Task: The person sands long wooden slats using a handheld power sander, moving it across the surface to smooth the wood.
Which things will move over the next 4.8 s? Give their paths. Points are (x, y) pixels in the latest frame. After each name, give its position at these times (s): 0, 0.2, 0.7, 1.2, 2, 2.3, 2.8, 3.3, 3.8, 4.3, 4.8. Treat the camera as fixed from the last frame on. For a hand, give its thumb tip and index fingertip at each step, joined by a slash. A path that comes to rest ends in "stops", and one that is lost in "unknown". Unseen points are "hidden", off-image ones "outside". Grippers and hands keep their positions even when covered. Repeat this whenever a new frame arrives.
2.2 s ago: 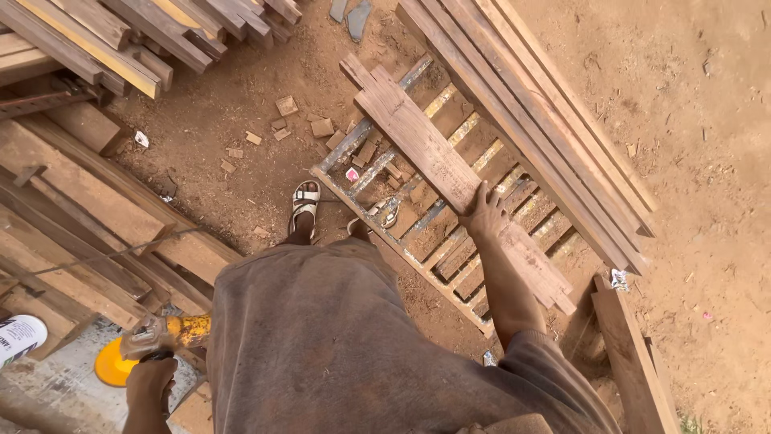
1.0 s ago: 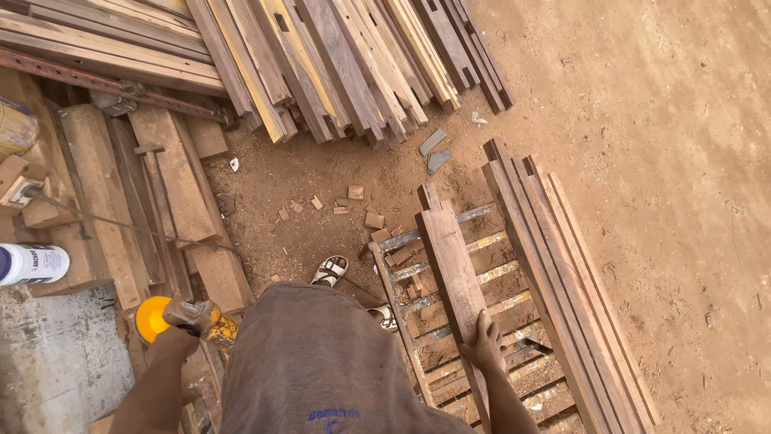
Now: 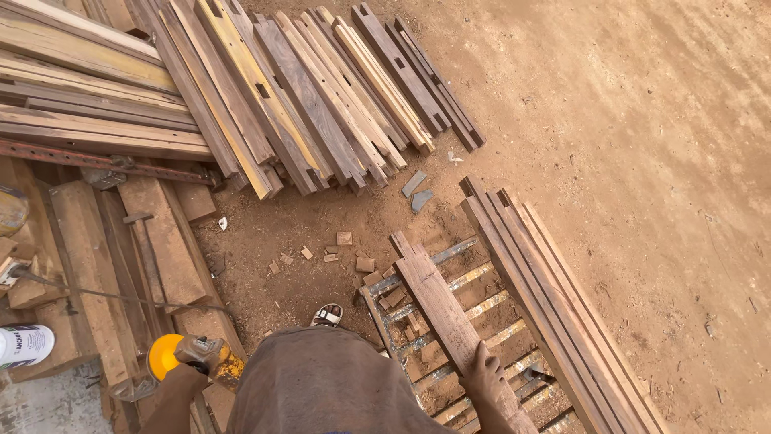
yellow handheld disc sander: (211, 357) (223, 331) (270, 289) (386, 312) outside outside outside outside outside outside outside
wide wooden plank with tenon ends: (460, 338) (464, 327) (505, 347) outside outside outside outside outside outside outside outside
left hand: (213, 365)/(196, 371) (222, 347)/(209, 349) (254, 306)/(248, 304) (368, 312)/(358, 296) outside/(472, 418) outside outside outside (630, 425)/outside outside outside
right hand: (454, 373)/(482, 326) (451, 354)/(485, 315) (476, 332)/(491, 327) outside outside outside outside outside outside outside outside

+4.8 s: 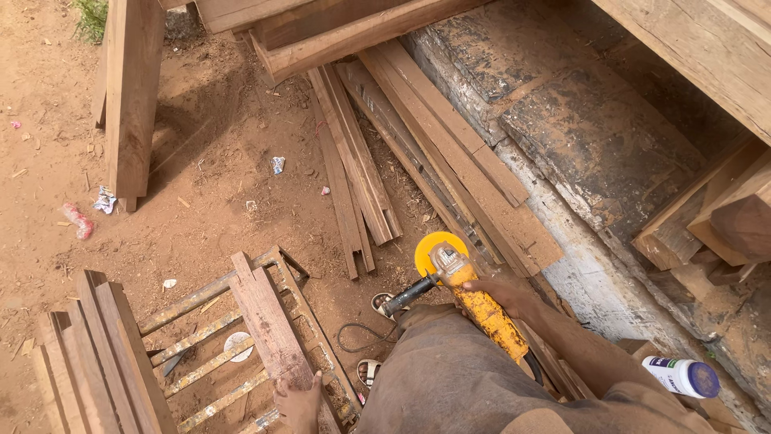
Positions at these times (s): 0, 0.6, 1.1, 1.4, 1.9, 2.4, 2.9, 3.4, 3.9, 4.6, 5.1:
yellow handheld disc sander: (463, 280) (343, 308) (303, 333) (308, 378) (321, 405) (374, 312) (379, 329) (393, 381) (389, 374) (388, 371) (373, 335)
wide wooden plank with tenon ends: (293, 380) (345, 353) stops
left hand: (321, 373)/(277, 378) (344, 340)/(340, 347) (322, 360)/(320, 365) (336, 372)/(334, 375) (352, 364)/(346, 369) (386, 338)/(380, 333) (400, 360)/(397, 355) (415, 388)/(420, 390) (415, 376)/(421, 374) (417, 371)/(419, 370) (403, 337)/(404, 335)
right hand: (467, 285)/(460, 289) (352, 321)/(341, 311) (352, 296)/(363, 278) (368, 355)/(361, 315) (373, 406)/(347, 361) (419, 301)/(405, 261) (408, 310)/(395, 273) (391, 404)/(385, 376) (389, 403)/(387, 373) (386, 402)/(388, 368) (370, 365)/(373, 332)

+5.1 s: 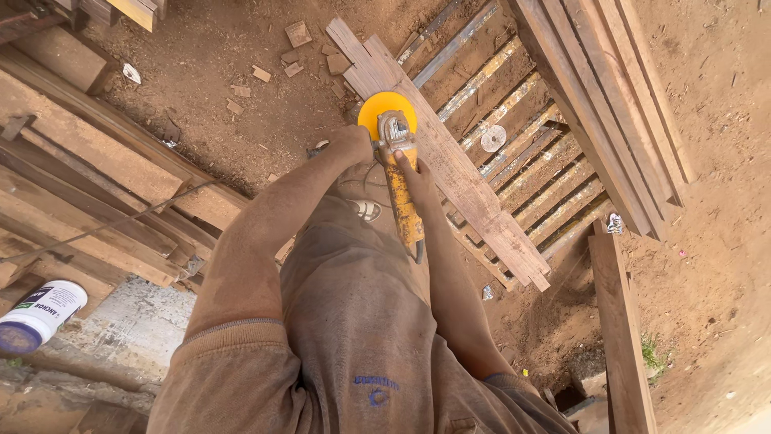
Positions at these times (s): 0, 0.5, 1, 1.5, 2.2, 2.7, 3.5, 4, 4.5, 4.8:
yellow handheld disc sander: (400, 159) (426, 204) (479, 258) (435, 192) (378, 116) (353, 106) (400, 197) (459, 270) (412, 194) (345, 101)
left hand: (362, 157)/(358, 146) (392, 198)/(390, 187) (455, 241)/(456, 227) (406, 185)/(401, 173) (341, 107)/(337, 94) (315, 91)/(310, 78) (384, 192)/(373, 175) (440, 248)/(438, 240) (390, 173)/(389, 164) (320, 87)/(304, 79)
right hand: (398, 154)/(401, 162) (430, 201)/(433, 204) (490, 257)/(472, 258) (443, 189)/(440, 192) (382, 109)/(379, 126) (360, 96)/(360, 115) (406, 201)/(409, 202) (474, 274)/(455, 270) (427, 198)/(413, 197) (349, 102)/(353, 112)

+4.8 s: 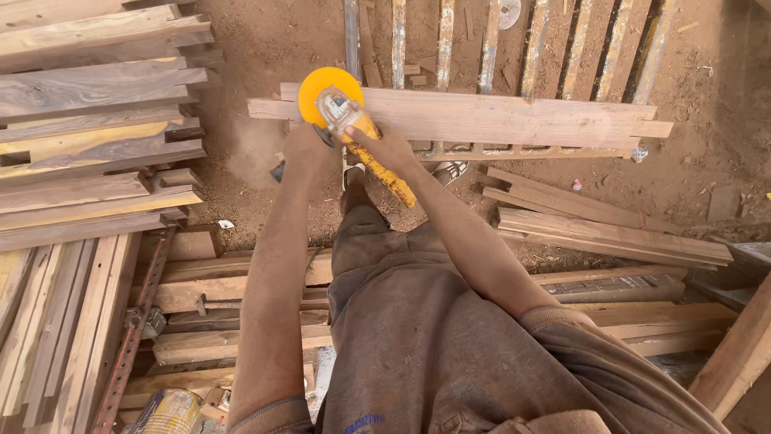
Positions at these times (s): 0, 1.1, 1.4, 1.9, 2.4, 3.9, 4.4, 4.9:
yellow handheld disc sander: (357, 130) (599, 173) (598, 155) (585, 155) (553, 163) (508, 173) (388, 152) (519, 190)
left hand: (334, 138)/(322, 142) (563, 158)/(557, 150) (571, 148)/(556, 139) (566, 146)/(560, 129) (534, 154)/(531, 137) (481, 159)/(470, 156) (362, 150)/(344, 150) (487, 189)/(472, 188)
right hand: (352, 134)/(371, 130) (619, 175)/(615, 175) (614, 161)/(609, 163) (601, 163)/(594, 161) (579, 175)/(572, 168) (524, 180)/(528, 172) (405, 156)/(416, 141) (533, 198)/(536, 190)

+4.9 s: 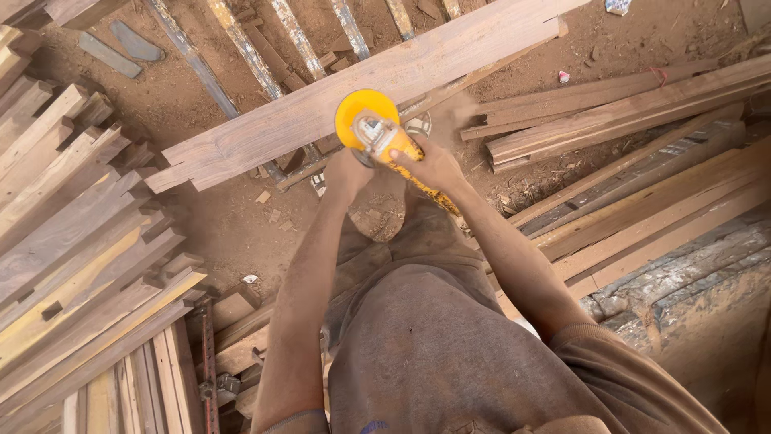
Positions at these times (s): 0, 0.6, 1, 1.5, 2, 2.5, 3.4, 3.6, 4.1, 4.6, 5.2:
yellow handheld disc sander: (394, 147) (449, 135) (241, 197) (276, 191) (515, 110) (503, 89) (225, 254) (249, 246) (297, 211) (435, 149) (552, 95)
left hand: (369, 161)/(360, 165) (422, 145)/(417, 144) (246, 213)/(242, 221) (274, 201)/(271, 211) (477, 123)/(471, 125) (470, 109)/(466, 111) (235, 265)/(228, 263) (251, 253)/(245, 251) (287, 221)/(280, 219) (410, 165)/(399, 161) (516, 96)/(510, 92)
right hand: (393, 154)/(410, 138) (443, 138)/(443, 132) (232, 214)/(249, 179) (263, 208)/(278, 179) (515, 111)/(532, 96) (505, 90)/(510, 86) (213, 289)/(218, 239) (229, 283)/(237, 234) (278, 244)/(288, 195) (427, 173)/(447, 132) (550, 101)/(554, 84)

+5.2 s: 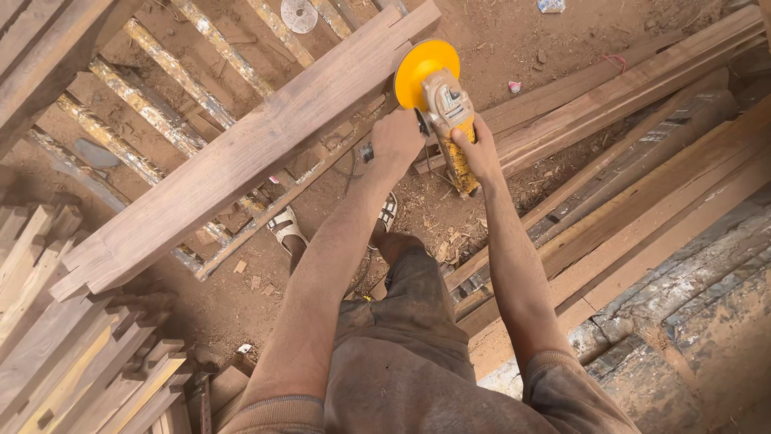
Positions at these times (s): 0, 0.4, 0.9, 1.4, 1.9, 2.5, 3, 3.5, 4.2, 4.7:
yellow handheld disc sander: (453, 124) (390, 172) (202, 286) (87, 289) (107, 270) (324, 108) (487, 5) (213, 156) (141, 337) (193, 387)
wide wooden plank with tenon ends: (255, 147) (255, 147) (255, 147) (255, 147) (255, 147) (255, 147) (255, 147) (255, 147) (234, 166) (265, 115)
left hand: (416, 133)/(410, 131) (355, 177)/(350, 179) (199, 302)/(191, 305) (88, 325)/(80, 328) (90, 309)/(92, 322) (300, 148)/(290, 152) (447, 43)/(429, 43) (204, 174)/(204, 179) (152, 370)/(160, 371) (200, 414)/(207, 413)
right hand: (450, 132)/(456, 110) (387, 184)/(396, 155) (200, 317)/(210, 271) (68, 321)/(84, 266) (87, 284)/(112, 233) (298, 133)/(325, 72) (456, 27)/outside (183, 188)/(217, 142) (123, 299)/(108, 257) (240, 175)/(190, 139)

